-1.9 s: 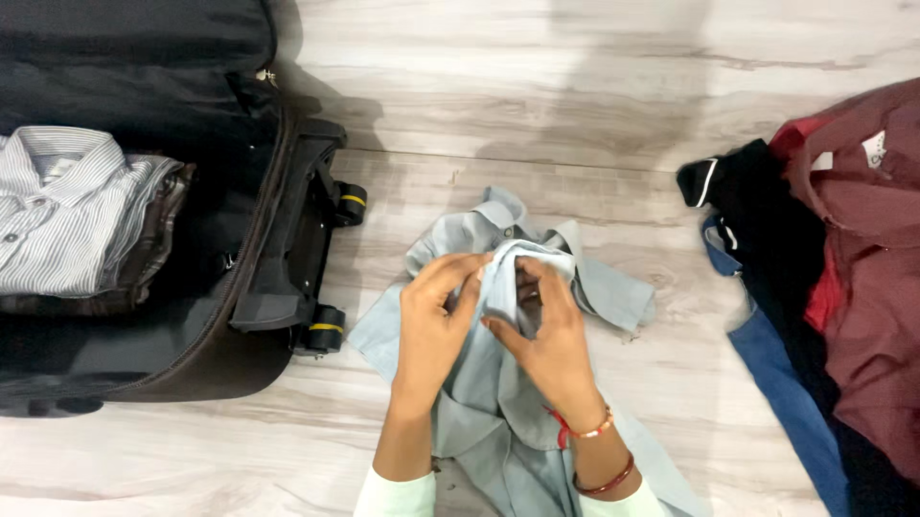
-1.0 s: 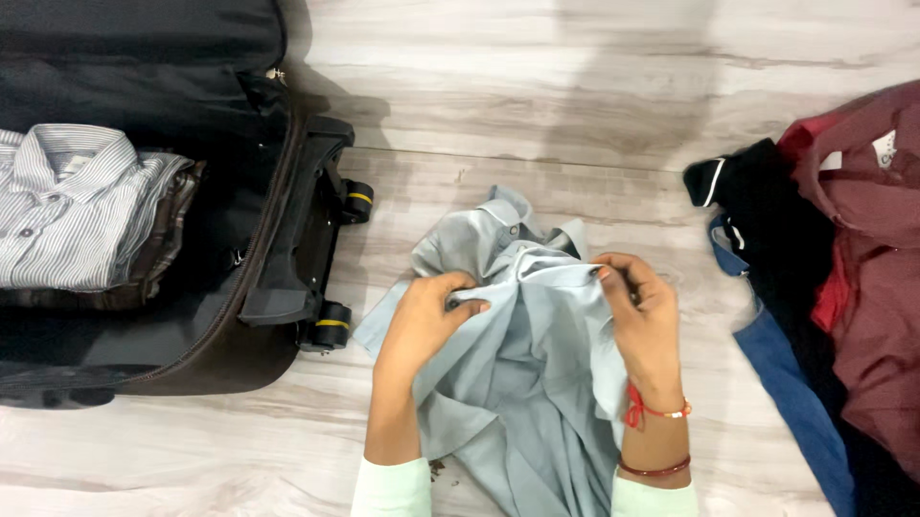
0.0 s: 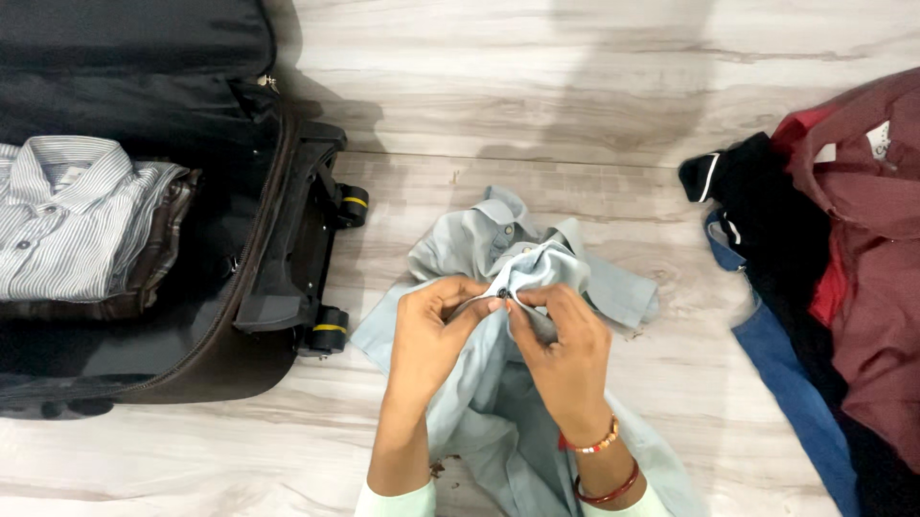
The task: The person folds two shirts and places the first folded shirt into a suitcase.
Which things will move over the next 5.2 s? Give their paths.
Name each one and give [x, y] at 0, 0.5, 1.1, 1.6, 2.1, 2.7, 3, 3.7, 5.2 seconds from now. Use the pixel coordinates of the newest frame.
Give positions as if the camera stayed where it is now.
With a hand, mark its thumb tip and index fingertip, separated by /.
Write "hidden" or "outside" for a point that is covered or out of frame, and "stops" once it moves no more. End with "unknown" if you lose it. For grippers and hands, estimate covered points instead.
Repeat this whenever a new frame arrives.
light blue button-up shirt: [496, 352] [496, 350] [511, 352] [532, 350] [537, 344] [495, 350] [487, 351] [495, 353] [506, 355]
left hand: [494, 303]/[494, 292] [495, 305]/[503, 284] [530, 319]/[536, 292] [551, 330]/[556, 301] [555, 360]/[539, 336] [395, 262]/[407, 252] [381, 273]/[392, 286] [408, 277]/[406, 267] [482, 309]/[500, 277]
right hand: [512, 306]/[522, 298] [515, 308]/[518, 292] [547, 312]/[550, 303] [578, 298]/[573, 310] [603, 273]/[596, 289] [519, 324]/[532, 320] [487, 326]/[493, 318] [524, 307]/[517, 311] [530, 294]/[537, 277]

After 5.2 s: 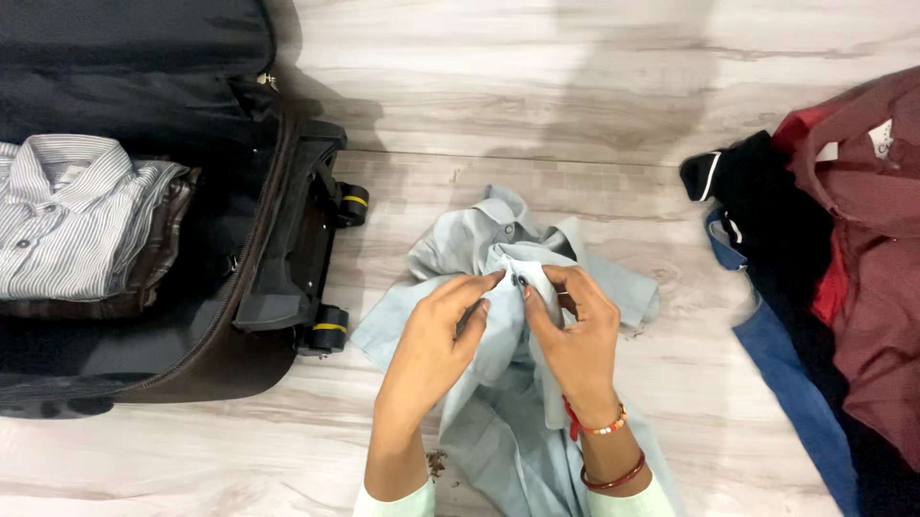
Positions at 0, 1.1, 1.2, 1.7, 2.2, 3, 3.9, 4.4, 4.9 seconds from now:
light blue button-up shirt: [506, 352] [503, 353] [504, 354] [504, 360] [520, 378] [488, 356] [558, 341] [544, 415] [538, 410]
left hand: [483, 306]/[500, 274] [491, 303]/[505, 290] [496, 303]/[497, 292] [496, 308]/[488, 288] [453, 358]/[449, 335] [406, 372]/[396, 346] [458, 275]/[445, 258] [418, 339]/[403, 329] [417, 298]/[409, 298]
right hand: [530, 290]/[537, 273] [516, 301]/[515, 289] [509, 305]/[508, 293] [504, 310]/[507, 298] outside [539, 280]/[559, 258] [705, 268]/[723, 257] [697, 429]/[706, 390] [635, 316]/[651, 294]

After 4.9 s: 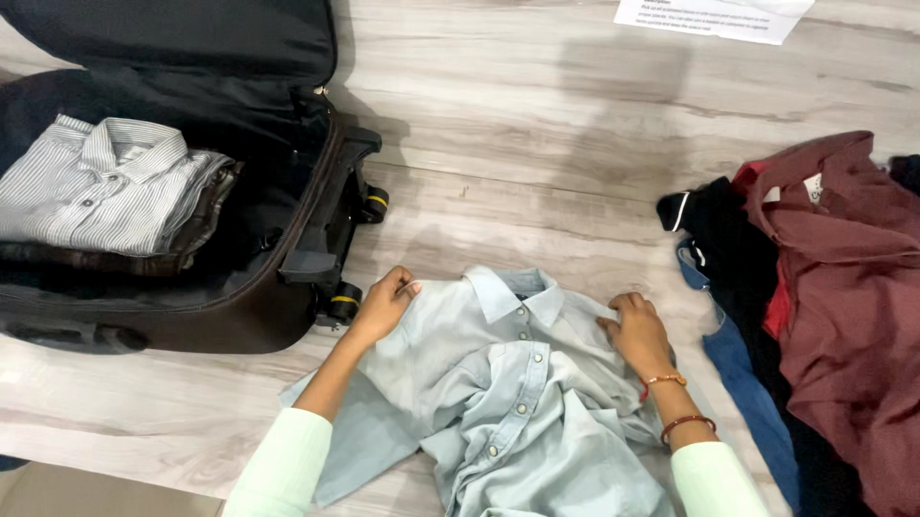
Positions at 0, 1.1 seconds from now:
left hand: [420, 288]/[413, 289] [429, 411]/[440, 373]
right hand: [603, 320]/[617, 303] [590, 411]/[582, 385]

